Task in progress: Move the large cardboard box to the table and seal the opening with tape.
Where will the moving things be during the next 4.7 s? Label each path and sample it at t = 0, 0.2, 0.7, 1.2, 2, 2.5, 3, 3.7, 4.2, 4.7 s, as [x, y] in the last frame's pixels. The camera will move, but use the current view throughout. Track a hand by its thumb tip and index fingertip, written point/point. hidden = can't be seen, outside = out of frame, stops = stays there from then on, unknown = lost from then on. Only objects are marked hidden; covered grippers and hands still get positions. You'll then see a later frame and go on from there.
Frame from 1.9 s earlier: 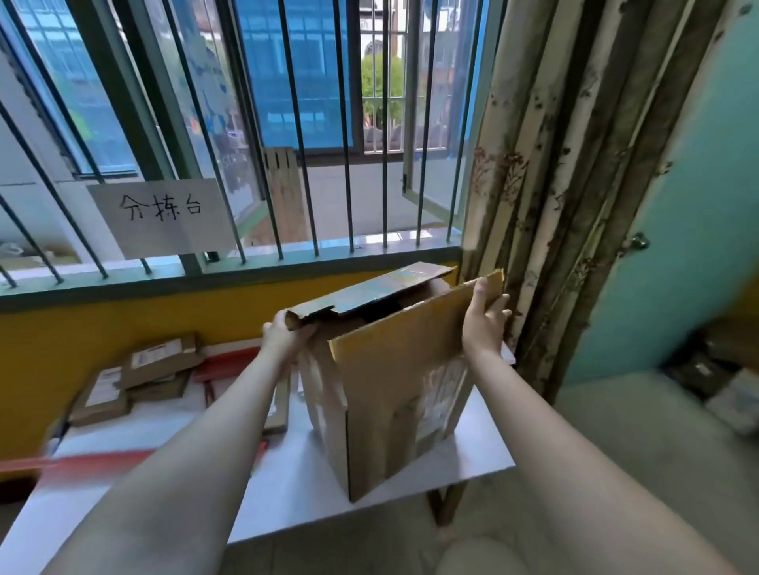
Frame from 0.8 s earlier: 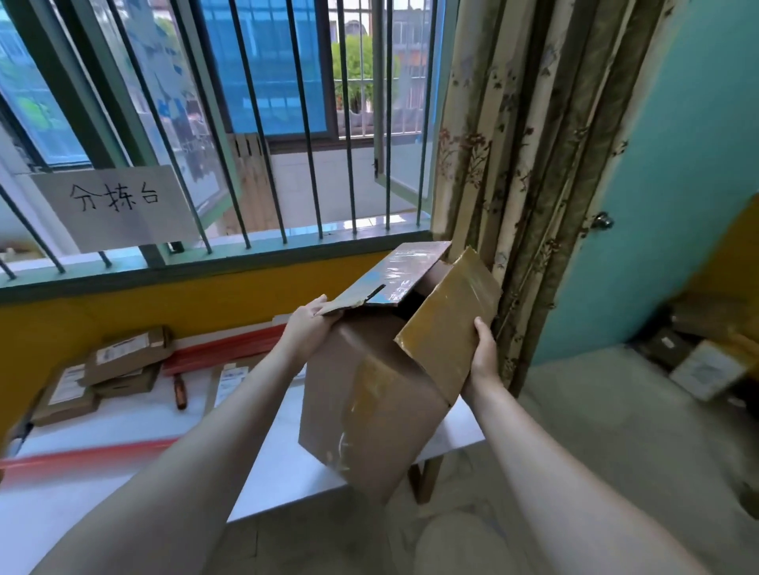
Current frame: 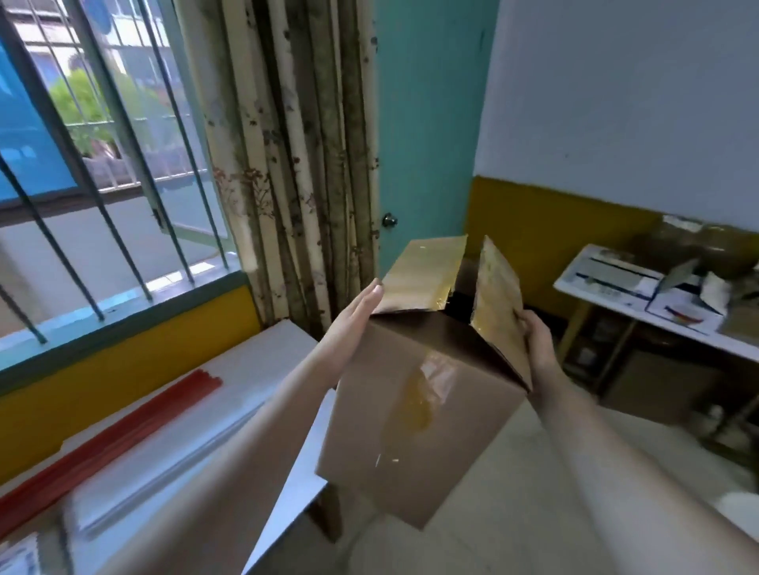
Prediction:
large brown cardboard box: [425, 377] [517, 370] [672, 380] outside outside outside outside outside outside outside
left hand: [383, 285]/[385, 278] [476, 275]/[473, 280] [668, 280]/[656, 305] outside outside outside outside outside outside outside
right hand: [511, 311]/[489, 318] [607, 309]/[578, 318] outside outside outside outside outside outside outside outside

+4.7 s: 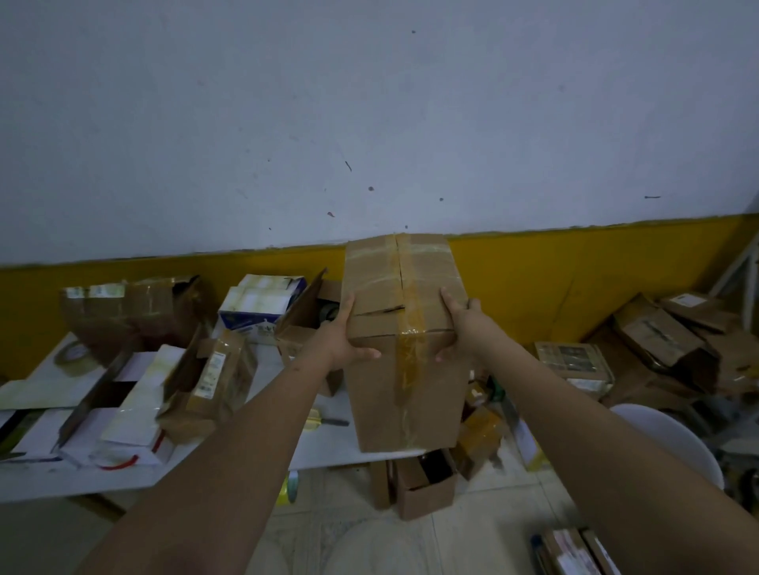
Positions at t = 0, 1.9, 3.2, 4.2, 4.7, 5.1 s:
large brown cardboard box: [407, 346] [394, 328] [388, 305] stops
yellow roll of clear tape: [288, 488] [288, 488] [288, 488] [273, 497] [263, 459] [255, 408]
left hand: [386, 357]/[352, 288] [219, 440]/[213, 395] [242, 473]/[236, 472] [253, 465]/[254, 476] [252, 407]/[254, 410] [256, 341]/[259, 342]
right hand: [437, 360]/[446, 285] [368, 361]/[402, 296] [277, 465]/[298, 463] [266, 463]/[258, 463] [254, 424]/[241, 424] [245, 373]/[246, 374]

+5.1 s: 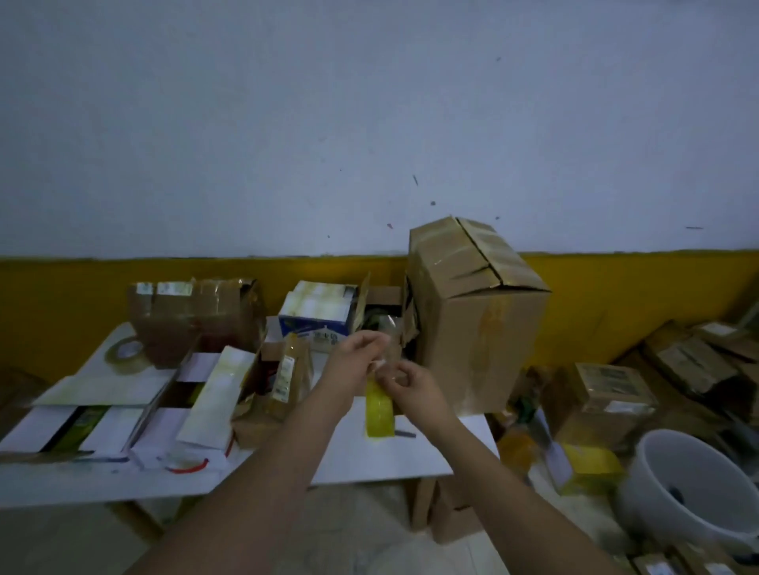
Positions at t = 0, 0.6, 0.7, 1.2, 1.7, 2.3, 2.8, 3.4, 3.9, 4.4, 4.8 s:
large brown cardboard box: [472, 315] [472, 315] [472, 315] [472, 315] [472, 315] [481, 308] [468, 313] [462, 314] stops
yellow roll of clear tape: [379, 409] [434, 318] [431, 326] [439, 277] [509, 225] [500, 213] [411, 188] [390, 242] [391, 237] [365, 252] [355, 262]
left hand: [385, 341]/[389, 343] [433, 247]/[443, 261] [435, 247]/[444, 259] [434, 266]/[424, 277] [495, 215]/[473, 220] [452, 250]/[448, 242] [398, 247]/[402, 263] [411, 240]/[388, 240] [411, 244]/[411, 255] [378, 252]/[379, 262] [376, 256]/[369, 259]
right hand: [376, 373]/[375, 374] [428, 252]/[435, 247] [434, 243]/[437, 246] [442, 211]/[445, 216] [518, 155]/[516, 161] [512, 140]/[508, 147] [416, 102]/[412, 114] [406, 193]/[402, 200] [402, 185]/[400, 189] [373, 212]/[374, 218] [383, 241]/[383, 240]

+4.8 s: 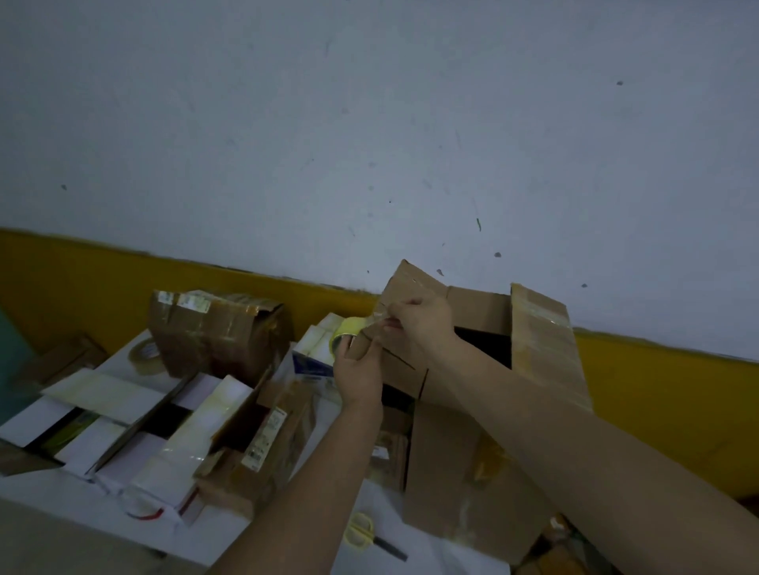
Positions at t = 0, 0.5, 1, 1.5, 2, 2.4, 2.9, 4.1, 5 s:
large brown cardboard box: [489, 424] [493, 414] [494, 405] [497, 407] [502, 408] [512, 411] [504, 411] [504, 418] [499, 417]
yellow roll of clear tape: [350, 337] [342, 321] [337, 288] [323, 287] [336, 287] [360, 297] [386, 307] [379, 353] [383, 365]
left hand: [383, 332]/[374, 332] [346, 311]/[344, 315] [350, 302]/[338, 290] [339, 297]/[325, 289] [348, 297]/[338, 286] [364, 299]/[357, 294] [402, 305]/[390, 301] [421, 342]/[378, 318] [431, 353]/[399, 352]
right hand: [395, 315]/[389, 317] [402, 324]/[398, 323] [399, 309]/[396, 304] [403, 321]/[398, 315] [412, 328]/[407, 324] [424, 328]/[435, 324] [426, 320]/[441, 300] [503, 347]/[499, 365] [431, 379]/[446, 354]

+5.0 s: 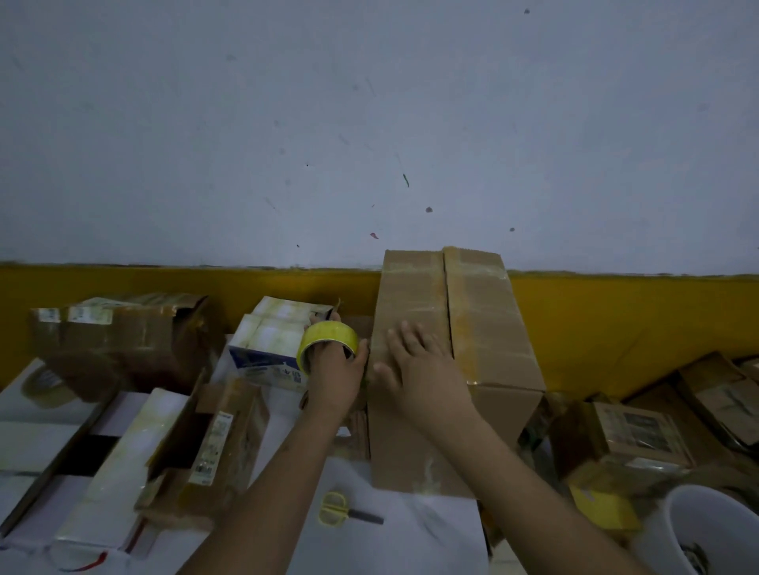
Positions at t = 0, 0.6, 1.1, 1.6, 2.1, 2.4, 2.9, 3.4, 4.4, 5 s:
large brown cardboard box: [451, 373] [457, 349] stops
yellow roll of clear tape: [327, 347] [343, 367] [343, 367] [343, 367] [343, 367] [342, 367] [335, 370] [316, 378] [310, 383] [298, 405]
yellow-handled scissors: [346, 512] [346, 512] [330, 506] [342, 504] [358, 516] [346, 510] [372, 282] [378, 300] [356, 388] [352, 516]
left hand: [375, 328]/[342, 330] [314, 377]/[327, 377] [271, 442]/[274, 425] [274, 412]/[284, 399] [302, 356]/[309, 350] [337, 326]/[344, 346] [364, 358]/[373, 353] [351, 361]/[351, 367] [339, 365]/[338, 367] [323, 381]/[322, 386]
right hand: [379, 356]/[391, 326] [352, 437]/[346, 425] [335, 503]/[332, 498] [328, 531]/[324, 530] [354, 517]/[358, 529] [346, 513]/[355, 534] [349, 287]/[348, 309] [350, 289]/[356, 323] [336, 382]/[327, 415] [362, 518]/[361, 518]

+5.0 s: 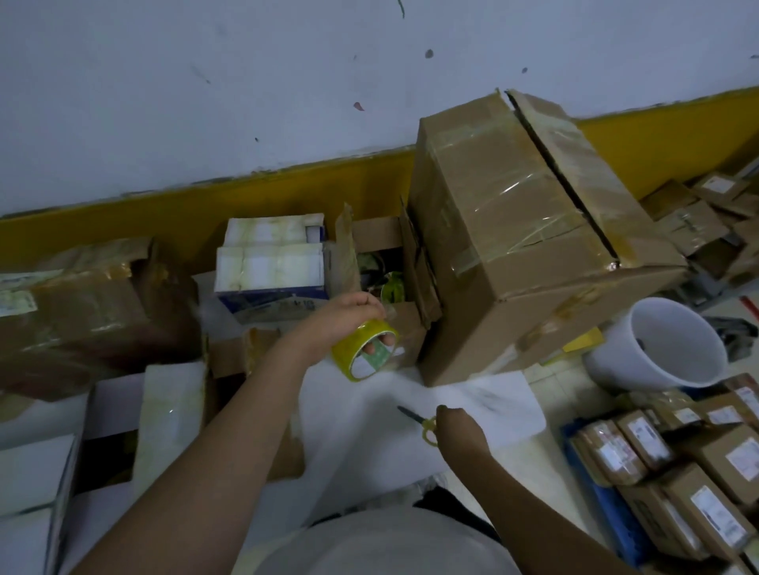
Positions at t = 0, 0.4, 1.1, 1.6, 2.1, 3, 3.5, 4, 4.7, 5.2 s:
large brown cardboard box: [534, 237] [534, 237] [528, 245] [482, 360] [482, 360] [482, 360] [482, 360] [482, 360] [482, 360] [509, 255]
yellow roll of clear tape: [364, 349] [366, 345] [386, 286] [378, 288] [345, 341] [354, 567] [348, 543] hidden hidden hidden
yellow-handled scissors: [423, 422] [413, 409] stops
left hand: [384, 313]/[387, 319] [386, 310]/[387, 317] [402, 230]/[409, 246] [388, 272]/[393, 250] [358, 334]/[339, 290] [339, 520]/[334, 552] [328, 514]/[319, 529] [326, 488]/[294, 539] [333, 374]/[303, 366] [553, 230]/[462, 202]
right hand: [444, 424]/[440, 424] [412, 382]/[420, 401] [457, 271]/[476, 221] [397, 238]/[409, 216] [340, 293]/[348, 299] [333, 506]/[340, 500] [321, 491]/[326, 488] [331, 472]/[346, 464] [410, 314]/[379, 309] [592, 176]/[578, 165]

